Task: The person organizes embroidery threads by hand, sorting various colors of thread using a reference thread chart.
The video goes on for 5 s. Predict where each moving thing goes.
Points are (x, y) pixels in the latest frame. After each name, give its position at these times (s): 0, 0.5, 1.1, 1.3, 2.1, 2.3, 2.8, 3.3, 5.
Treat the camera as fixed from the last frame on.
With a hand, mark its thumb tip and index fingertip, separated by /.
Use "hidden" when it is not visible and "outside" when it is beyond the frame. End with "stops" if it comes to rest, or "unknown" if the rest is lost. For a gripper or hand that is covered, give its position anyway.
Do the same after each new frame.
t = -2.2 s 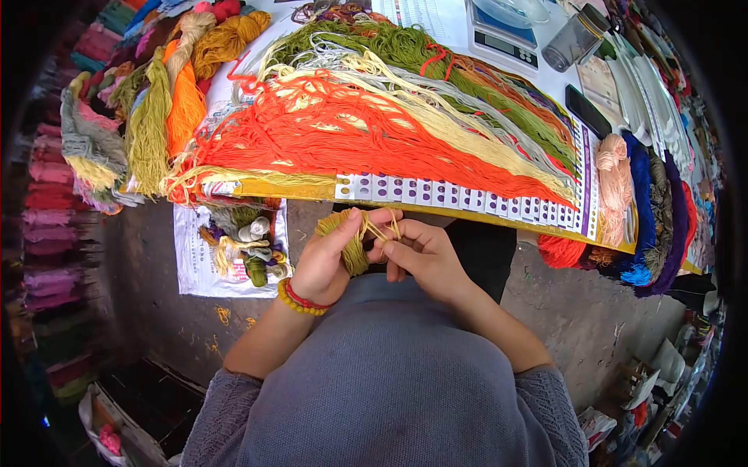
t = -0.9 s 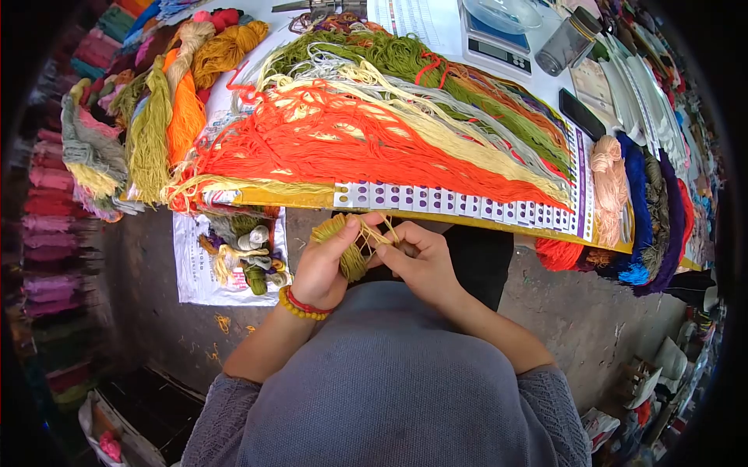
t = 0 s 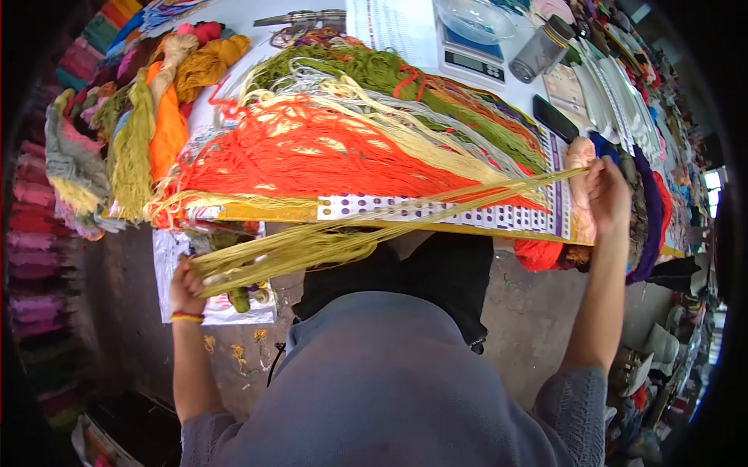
olive-green thread skein: (240, 265) (255, 271) (297, 212) (308, 198) (313, 199) (284, 195) (271, 201) (297, 207) (315, 259)
small bunch of olive-green strands: (503, 189) (548, 204) (468, 195) (470, 196) (472, 196) (468, 186) (474, 191) (464, 190) (655, 303)
left hand: (185, 261)/(185, 266) (229, 243)/(248, 246) (323, 196)/(333, 208) (335, 198)/(340, 202) (342, 206)/(342, 209) (304, 199)/(306, 206) (302, 201)/(302, 208) (293, 190)/(321, 184) (331, 244)/(341, 253)
right hand: (606, 161)/(600, 159) (588, 129)/(579, 137) (350, 205)/(356, 205) (350, 206)/(358, 203) (350, 211)/(359, 198) (357, 210)/(363, 192) (355, 213)/(364, 198) (362, 195)/(366, 196) unknown

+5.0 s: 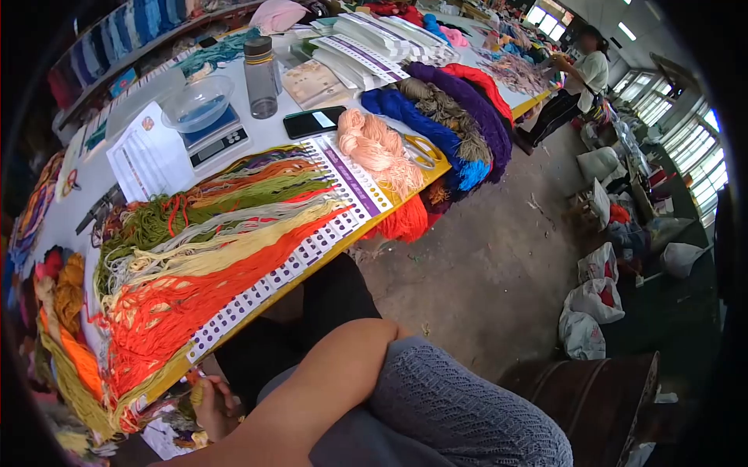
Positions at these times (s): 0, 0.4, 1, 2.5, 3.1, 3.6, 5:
olive-green thread skein: (198, 395) (199, 396) hidden (166, 360) (171, 357) (171, 347) (123, 396)
small bunch of olive-green strands: (152, 388) (141, 377) (127, 395) (144, 388) (145, 386) (147, 385) (157, 377)
left hand: (197, 379)/(211, 379) (203, 378)/(217, 378) (178, 377)/(177, 374) (178, 352)/(180, 350) (183, 350)/(183, 347) (187, 342)/(192, 346) (91, 377)/(98, 375)

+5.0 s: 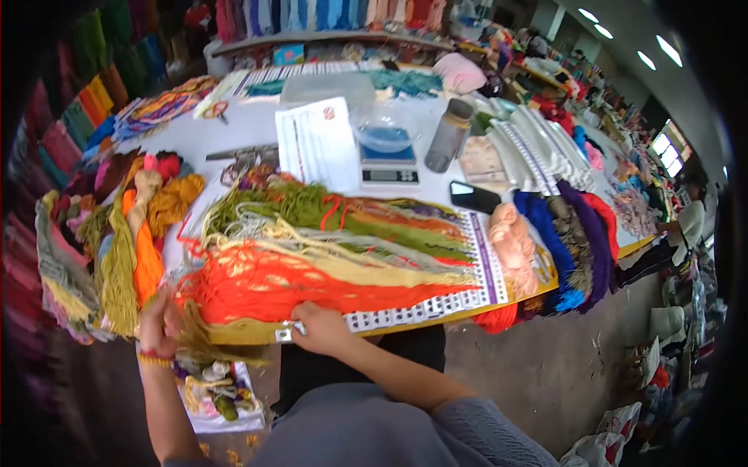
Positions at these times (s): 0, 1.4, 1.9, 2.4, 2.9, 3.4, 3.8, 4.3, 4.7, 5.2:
olive-green thread skein: (187, 327) (285, 370) (281, 365) (280, 367) (279, 366) stops
left hand: (163, 291)/(172, 295) (299, 360)/(314, 355) (308, 369)/(309, 351) (308, 371)/(308, 352) (308, 370)/(306, 347) (297, 364)/(298, 347) (294, 359)/(298, 343) (298, 356)/(301, 341) (303, 358)/(302, 340) (292, 353)/(305, 347)
right hand: (296, 329)/(298, 320) (316, 373)/(312, 372) (315, 373)/(312, 376) (317, 377)/(313, 377) (316, 378)/(314, 378) (311, 376)/(309, 376) (309, 369)/(307, 370) (314, 367)/(312, 366) stops

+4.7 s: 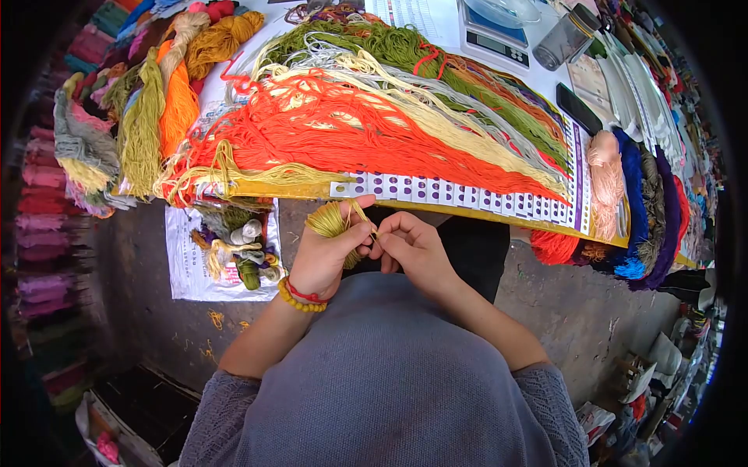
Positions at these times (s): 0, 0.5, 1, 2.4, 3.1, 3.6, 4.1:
olive-green thread skein: (330, 221) (328, 224) (332, 228) (350, 240) (351, 242) (350, 237) (343, 233)
left hand: (366, 223)/(369, 200) (354, 213)/(372, 209) (363, 221)/(377, 218) (352, 211)/(400, 211) (343, 203)/(399, 212) (363, 213)/(401, 215) (375, 233)/(391, 223)

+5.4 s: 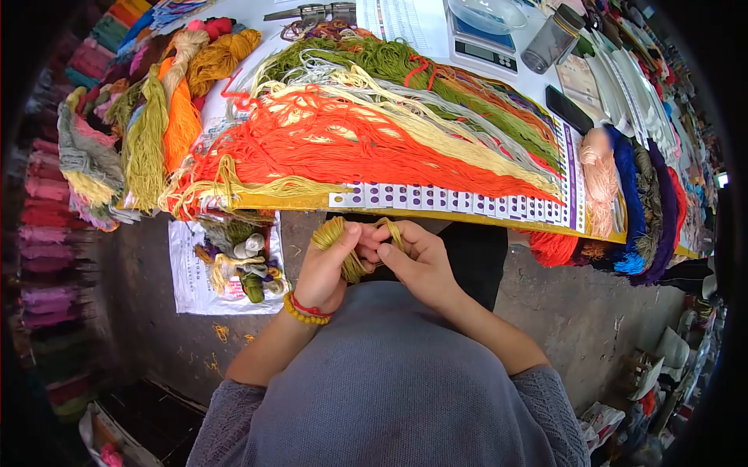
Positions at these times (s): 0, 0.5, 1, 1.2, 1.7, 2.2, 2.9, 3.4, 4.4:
olive-green thread skein: (334, 237) (334, 237) (335, 237) (332, 235) (256, 238) (268, 219) (339, 233) (354, 220) (379, 222)
left hand: (346, 224)/(374, 227) (366, 230)/(375, 226) (364, 229)/(375, 226) (360, 229)/(373, 224) (245, 215)/(261, 204) (277, 202)/(284, 200) (371, 236)/(381, 238) (384, 223)/(393, 223) (405, 222)/(415, 224)
right hand: (378, 245)/(373, 237) (381, 251)/(381, 246) (387, 242)/(381, 243) (382, 252)/(383, 242) (475, 268)/(480, 261) (498, 268)/(495, 272) (455, 258)/(479, 235) (527, 252)/(517, 238) (611, 171)/(615, 160)

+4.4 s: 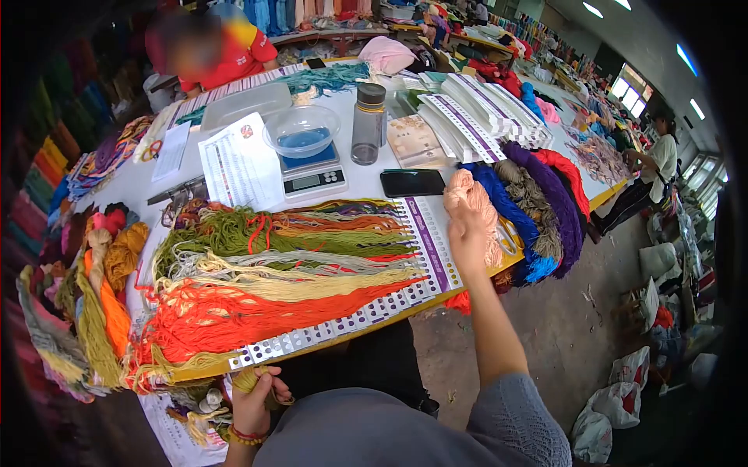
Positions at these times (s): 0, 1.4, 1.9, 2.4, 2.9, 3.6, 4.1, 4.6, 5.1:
olive-green thread skein: (248, 379) (237, 397) (248, 392) (257, 388) (244, 390) (195, 384) (165, 365) (176, 331) (176, 331)
left hand: (265, 374)/(275, 372) (256, 389)/(258, 385) (266, 382)/(271, 376) (275, 380)/(279, 376) (265, 383)/(269, 375) (199, 372)/(206, 365) (172, 352)/(179, 348) (185, 317)/(193, 317) (186, 319)/(193, 317)
right hand: (453, 223)/(453, 210) (267, 389)/(266, 392) (279, 387)/(279, 390) (285, 383)/(286, 388) (275, 387)/(272, 388) (273, 379)/(270, 374) (258, 344)/(258, 342) (221, 212)/(229, 197) (219, 233)/(220, 221)

